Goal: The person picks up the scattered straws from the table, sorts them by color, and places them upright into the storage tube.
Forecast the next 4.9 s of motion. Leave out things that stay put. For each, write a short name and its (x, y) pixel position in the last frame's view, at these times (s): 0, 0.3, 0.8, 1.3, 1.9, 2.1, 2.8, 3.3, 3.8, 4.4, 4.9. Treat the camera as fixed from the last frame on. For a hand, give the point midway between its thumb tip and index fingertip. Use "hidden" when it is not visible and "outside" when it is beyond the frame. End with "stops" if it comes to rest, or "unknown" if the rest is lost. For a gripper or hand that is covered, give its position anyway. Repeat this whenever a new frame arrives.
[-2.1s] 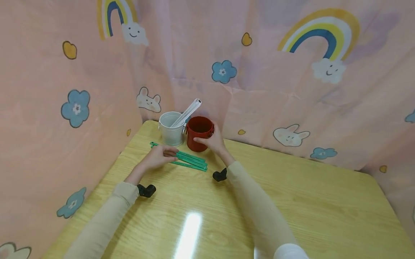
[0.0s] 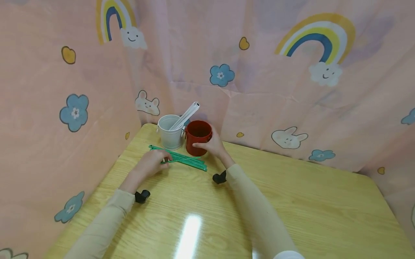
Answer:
green wrapped straw: (166, 162) (170, 153) (174, 142) (180, 132) (184, 116) (186, 111) (193, 107) (205, 122) (204, 135) stops
left hand: (176, 163) (176, 156) (180, 143) (185, 135) (190, 121) (192, 118) (200, 111) (211, 123) (210, 130) (198, 139) (193, 155)

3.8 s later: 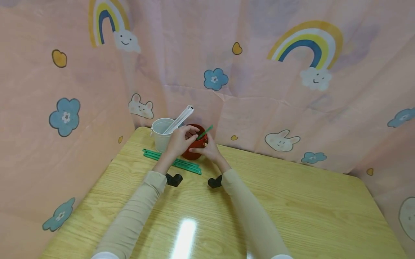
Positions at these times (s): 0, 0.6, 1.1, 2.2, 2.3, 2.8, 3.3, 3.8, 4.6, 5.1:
green wrapped straw: (172, 163) (172, 163) (172, 163) (171, 168) (170, 168) (167, 163) (167, 154) (168, 139) (179, 117) (188, 120)
left hand: (204, 133) (192, 142) (187, 158) (183, 169) (183, 169) (183, 163) (177, 154) (177, 137) (187, 115) (195, 113)

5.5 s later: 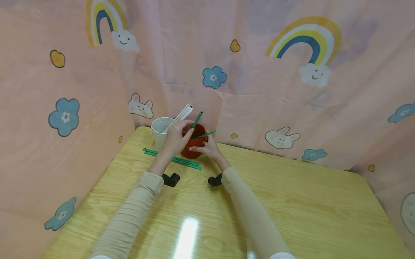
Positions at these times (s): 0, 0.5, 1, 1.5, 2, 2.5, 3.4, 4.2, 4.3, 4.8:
green wrapped straw: (192, 131) (199, 136) (202, 134) stops
green wrapped straw: (172, 160) (172, 160) (172, 160) (172, 160) (173, 160) (171, 162) (165, 164) (159, 153) (161, 151) (166, 136)
left hand: (201, 126) (205, 133) (198, 138) (186, 148) (184, 157) (181, 161) (178, 162) (169, 153) (169, 151) (173, 136)

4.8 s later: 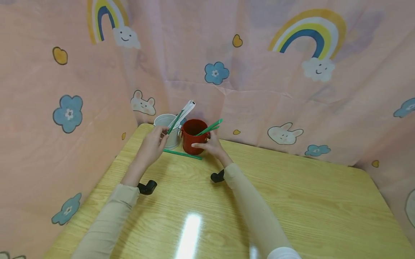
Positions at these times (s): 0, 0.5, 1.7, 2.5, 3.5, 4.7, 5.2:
green wrapped straw: (169, 133) (175, 121) (191, 118) (199, 129) (205, 130) stops
left hand: (176, 133) (182, 120) (197, 114) (206, 128) (209, 134) (190, 146) (186, 152)

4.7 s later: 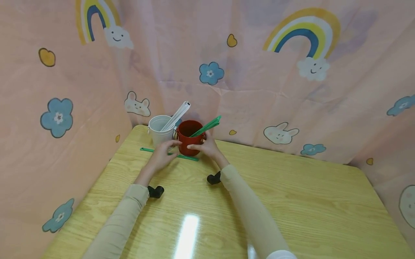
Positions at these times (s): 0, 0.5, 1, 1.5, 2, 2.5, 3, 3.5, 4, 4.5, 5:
green wrapped straw: (169, 154) (169, 156) (168, 161) (166, 162) (164, 163) (160, 158) (165, 147) (169, 133) (173, 119) (176, 108) (184, 118)
left hand: (186, 148) (182, 154) (181, 156) (178, 162) (177, 162) (171, 157) (174, 147) (178, 132) (180, 118) (182, 108) (190, 112)

